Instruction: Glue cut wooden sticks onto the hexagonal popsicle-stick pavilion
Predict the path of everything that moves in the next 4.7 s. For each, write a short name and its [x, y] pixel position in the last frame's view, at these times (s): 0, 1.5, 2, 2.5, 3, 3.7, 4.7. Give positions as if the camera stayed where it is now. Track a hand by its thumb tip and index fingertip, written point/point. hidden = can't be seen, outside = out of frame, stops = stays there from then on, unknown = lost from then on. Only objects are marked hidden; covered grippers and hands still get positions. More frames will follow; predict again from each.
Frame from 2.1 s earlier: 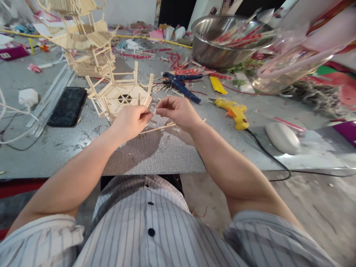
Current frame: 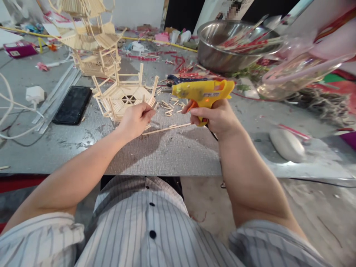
yellow hot glue gun: [204, 92] [195, 105] [197, 103] [199, 102] [200, 101] [214, 88] [248, 112]
right hand: [189, 111]/[189, 109] [176, 117]/[180, 107] [177, 116]/[183, 105] [179, 112]/[184, 104] [181, 113]/[184, 104] [191, 99]/[201, 98] [234, 96]/[235, 94]

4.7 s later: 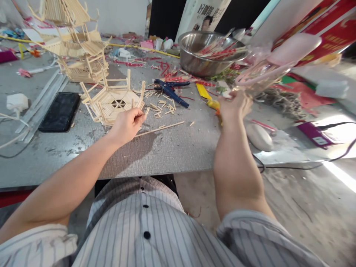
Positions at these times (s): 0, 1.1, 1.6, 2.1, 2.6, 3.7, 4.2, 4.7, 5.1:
short cut wooden stick: [147, 112] [148, 114] [150, 118] [151, 118] [150, 118] [152, 117] [152, 117] [155, 120] [155, 120]
left hand: [144, 118]/[142, 123] [146, 120]/[145, 124] [148, 121]/[145, 127] [148, 122]/[146, 128] [149, 122]/[146, 128] [150, 122]/[145, 129] [150, 123]/[145, 130] [151, 127]/[149, 132] [157, 126]/[150, 131]
right hand: [213, 98]/[214, 97] [161, 113]/[159, 109] [149, 116]/[156, 117] [147, 117]/[155, 118] [147, 116]/[155, 118] [148, 115]/[156, 119] [148, 116]/[156, 119] [157, 116]/[153, 117] [155, 117]/[154, 118]

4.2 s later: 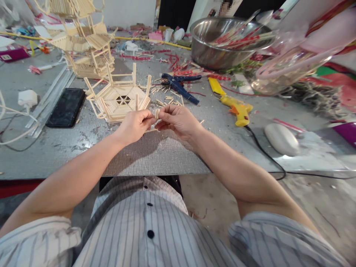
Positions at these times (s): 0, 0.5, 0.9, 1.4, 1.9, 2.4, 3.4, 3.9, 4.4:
left hand: [154, 120]/[149, 127] [155, 124]/[152, 129] [161, 124]/[154, 129] [160, 123]/[152, 129] [158, 122]/[149, 129] stops
right hand: [152, 112]/[161, 116] [162, 113]/[157, 114] [160, 114]/[158, 115] [156, 115]/[156, 115] [155, 117]/[156, 116] [158, 113]/[157, 116] stops

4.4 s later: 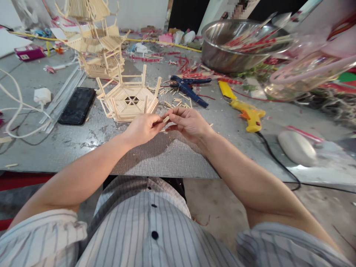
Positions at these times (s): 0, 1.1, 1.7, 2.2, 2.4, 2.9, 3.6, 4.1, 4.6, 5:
long wooden stick: [165, 130] [165, 130] [165, 130] [165, 130] [165, 130] [169, 128] [160, 115] [157, 111] [155, 110] [154, 110]
left hand: [164, 124]/[154, 132] [126, 87]/[129, 86] [121, 100]/[117, 99] [135, 106]/[135, 101] [137, 106]/[139, 104] [134, 101]/[135, 98] [122, 94]/[123, 97] [132, 102]/[125, 117] [132, 116]/[129, 116] [131, 115]/[129, 115]
right hand: [167, 115]/[165, 118] [167, 120]/[165, 120] [178, 111]/[175, 110] [190, 106]/[186, 105] [193, 108]/[190, 107] [182, 127]/[182, 129] [177, 115]/[176, 117] [173, 110]/[172, 112] [170, 108]/[170, 110] [165, 108]/[165, 109]

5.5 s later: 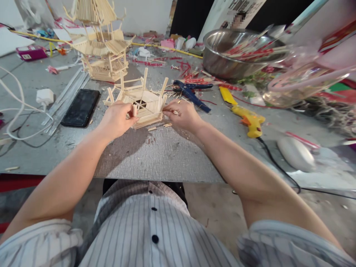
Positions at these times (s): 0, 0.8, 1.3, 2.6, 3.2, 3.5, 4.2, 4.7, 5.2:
blue pipe cutter: [189, 90] [189, 90] [189, 90] [189, 90] [191, 87] [196, 80] [228, 30] [217, 54] [202, 102]
long wooden stick: [156, 113] [156, 114] [156, 112] [182, 107] [200, 95] [203, 87] [209, 71] [217, 88] [198, 80]
left hand: [136, 119]/[134, 118] [136, 119]/[133, 118] [129, 98]/[129, 95] [159, 118]/[157, 125] [165, 115]/[162, 126] [165, 111]/[162, 123] [166, 105]/[160, 118] [171, 114]/[166, 126] [164, 110]/[161, 122]
right hand: [163, 112]/[160, 114] [161, 113]/[160, 115] [163, 111]/[161, 114] [190, 96]/[183, 96] [197, 97]/[194, 96] unknown

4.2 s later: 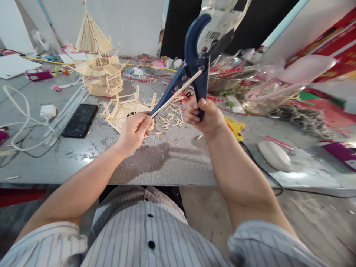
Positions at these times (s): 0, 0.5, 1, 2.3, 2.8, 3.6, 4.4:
blue pipe cutter: [194, 63] [187, 79] [186, 114] [167, 128] stops
long wooden stick: [176, 94] [184, 105] [174, 98] [181, 105] [179, 103] [178, 102] [186, 107]
left hand: [152, 117]/[150, 128] [158, 124]/[155, 134] [153, 121]/[151, 131] [157, 125]/[148, 137] [157, 123]/[151, 134] [156, 123]/[154, 131] [162, 127]/[158, 135]
right hand: [200, 101]/[196, 111] [187, 108]/[159, 105] [179, 130]/[184, 113] [173, 142]/[169, 124] [175, 141]/[169, 126] [172, 140]/[170, 129] [175, 140]/[166, 119]

